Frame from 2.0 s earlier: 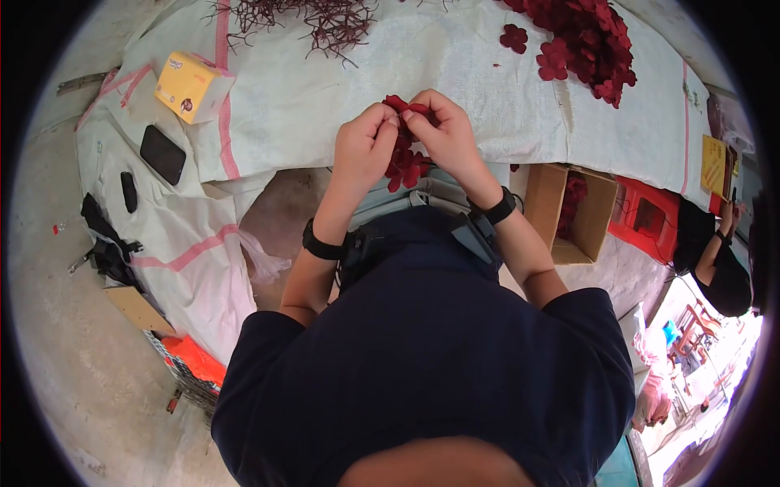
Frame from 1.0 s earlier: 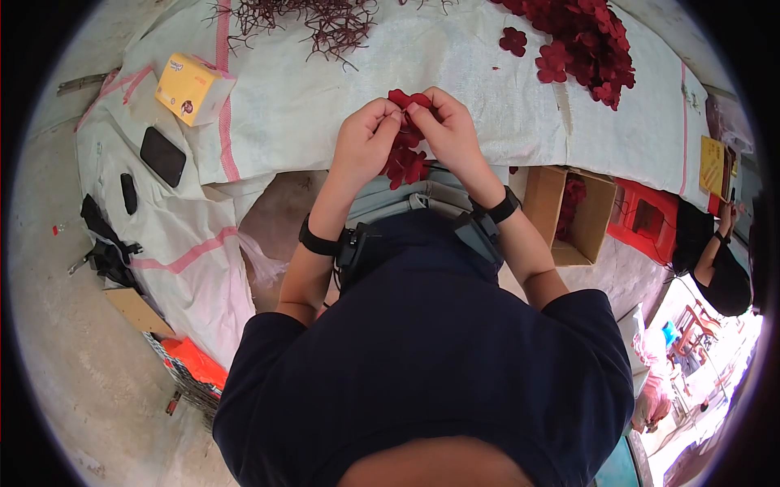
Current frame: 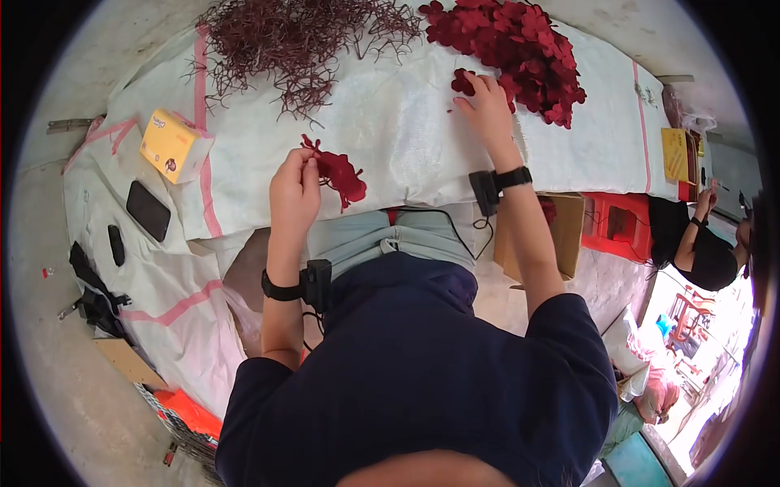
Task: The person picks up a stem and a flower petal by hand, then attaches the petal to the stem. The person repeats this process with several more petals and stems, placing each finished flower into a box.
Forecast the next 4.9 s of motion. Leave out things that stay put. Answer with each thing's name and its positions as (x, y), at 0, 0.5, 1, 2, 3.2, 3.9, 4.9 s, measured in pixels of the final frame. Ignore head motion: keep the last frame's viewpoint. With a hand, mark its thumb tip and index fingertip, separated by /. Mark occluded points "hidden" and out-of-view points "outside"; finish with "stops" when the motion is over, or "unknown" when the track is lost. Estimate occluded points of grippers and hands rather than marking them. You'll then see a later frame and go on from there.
red flower sprig: (338, 173) (349, 188) (366, 192) (368, 195) (367, 197) (365, 194) (363, 190)
red fabric petal: (464, 82) (399, 115) (366, 155) (369, 157) (369, 159) (368, 164) (367, 168)
left hand: (315, 158)/(319, 156) (334, 164)/(334, 167) (351, 169)/(350, 169) (357, 174)/(358, 169) (355, 174)/(357, 170) stops
right hand: (466, 92)/(472, 74) (416, 118)/(408, 114) (371, 162)/(369, 159) (374, 159)/(372, 158) (371, 161)/(371, 161) (369, 163)/(370, 163) (367, 167)/(368, 167)

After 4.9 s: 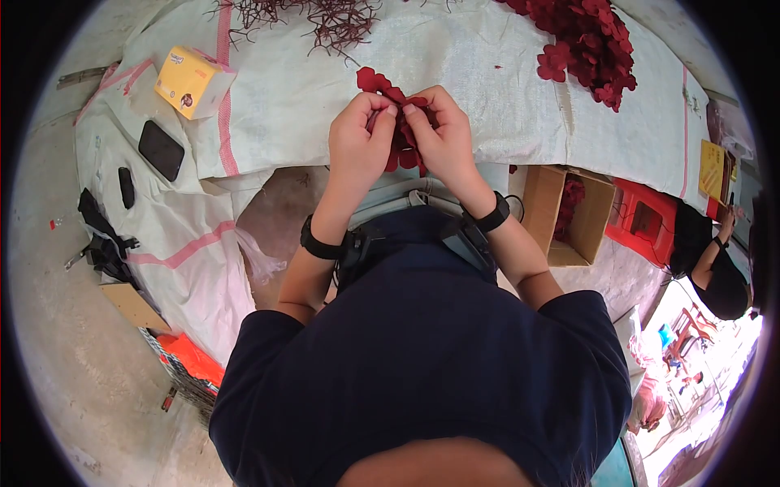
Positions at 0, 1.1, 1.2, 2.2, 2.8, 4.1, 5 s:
red flower sprig: (401, 131) (394, 126) (394, 127) (404, 126) (405, 127) (377, 96) (615, 230)
left hand: (390, 109)/(391, 109) (385, 108)/(385, 108) (385, 108)/(384, 108) (394, 111)/(392, 111) (393, 113)/(393, 113) (377, 95)/(357, 78) (399, 94)/(406, 88)
right hand: (408, 108)/(409, 108) (410, 102)/(409, 98) (411, 104)/(409, 101) (413, 105)/(413, 105) (413, 108)/(413, 107) (405, 131)/(405, 111) (607, 244)/(604, 241)

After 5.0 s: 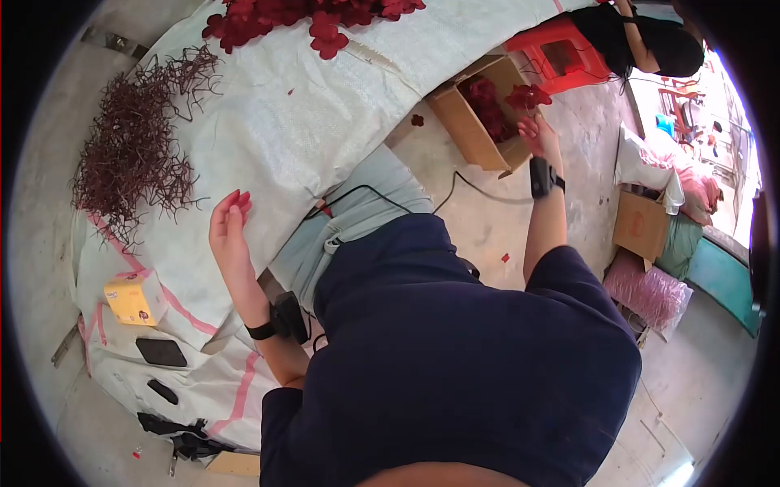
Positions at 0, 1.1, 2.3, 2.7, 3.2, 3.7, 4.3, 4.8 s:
dark branched stem: hidden (202, 224) (248, 224) (248, 234) (251, 239) stops
red fabric petal: (327, 37) (327, 37) (307, 54) (295, 96) (231, 207) (227, 228) stops
left hand: (234, 205)/(238, 192) (202, 253)/(202, 242) (239, 232)/(237, 212) (232, 231)/(237, 217) (237, 235)/(242, 229) (229, 240)/(232, 244) (229, 238)/(232, 240) (230, 234)/(233, 236)
right hand: (532, 116)/(528, 115) (220, 215)/(217, 213) (306, 59)/(315, 46) (302, 101)/(302, 87) (236, 206)/(234, 203) (231, 223)/(230, 221) stops

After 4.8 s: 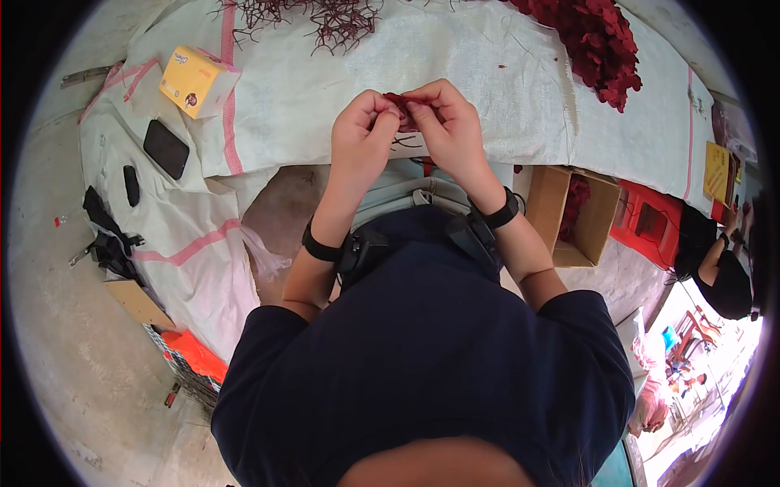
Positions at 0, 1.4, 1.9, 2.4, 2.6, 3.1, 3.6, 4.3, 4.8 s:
dark branched stem: (403, 136) (413, 129) (411, 130) (409, 128) (414, 109) (380, 113) (374, 119) (378, 125) (402, 131)
red fabric petal: (401, 106) (415, 96) (410, 99) (406, 96) (424, 80) (395, 83) (389, 94) (385, 102) (409, 112)
red fabric petal: hidden hidden hidden hidden hidden hidden hidden (490, 63) (440, 85)
small cluster of red petals: hidden hidden hidden hidden hidden hidden hidden (494, 94) (496, 70)
left hand: (395, 110)/(397, 114) (404, 99)/(404, 98) (402, 98)/(402, 97) (401, 96)/(403, 96) (409, 97)/(407, 92) (377, 105)/(376, 102) (370, 108)/(367, 106) (375, 115)/(371, 113) (394, 113)/(392, 113)
right hand: (412, 103)/(406, 98) (422, 94)/(421, 94) (417, 97)/(419, 97) (413, 95)/(415, 96) (426, 84)/(423, 86) (585, 67)/(599, 62) (575, 74)/(584, 72) (517, 71)/(514, 71) (460, 80)/(454, 72)

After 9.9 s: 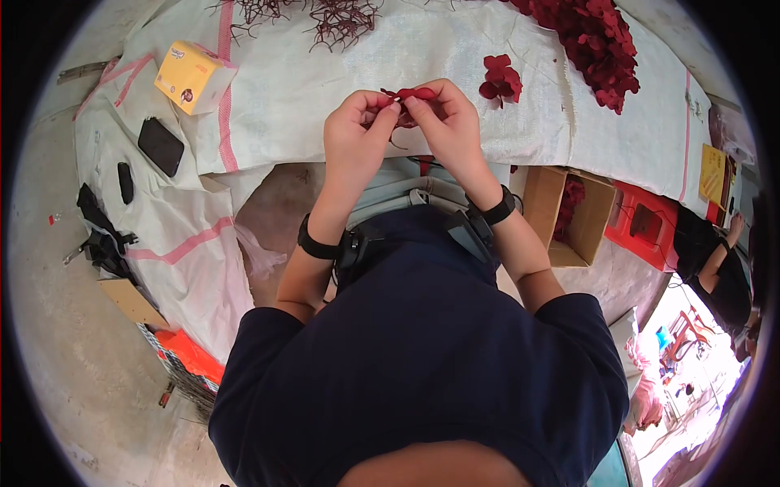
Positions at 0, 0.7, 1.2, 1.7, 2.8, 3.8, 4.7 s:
dark branched stem: (395, 133) (403, 137) (403, 139) (401, 140) (376, 120) (393, 116) (382, 117)
red fabric petal: (409, 96) (411, 100) (409, 101) (408, 104) (382, 89) (391, 83) (389, 85)
red fabric petal: (505, 84) (505, 84) (505, 84) (505, 84) (505, 84) (425, 91) (426, 98)
left hand: (393, 104)/(394, 103) (398, 107)/(398, 107) (398, 107)/(400, 106) (397, 111)/(401, 110) (358, 110)/(372, 99) (395, 107)/(403, 108) (371, 103)/(380, 92)
right hand: (409, 100)/(411, 99) (410, 101)/(412, 102) (411, 104)/(410, 102) (408, 106)/(406, 104) (532, 90)/(539, 80) (424, 93)/(418, 85) (424, 101)/(425, 92)

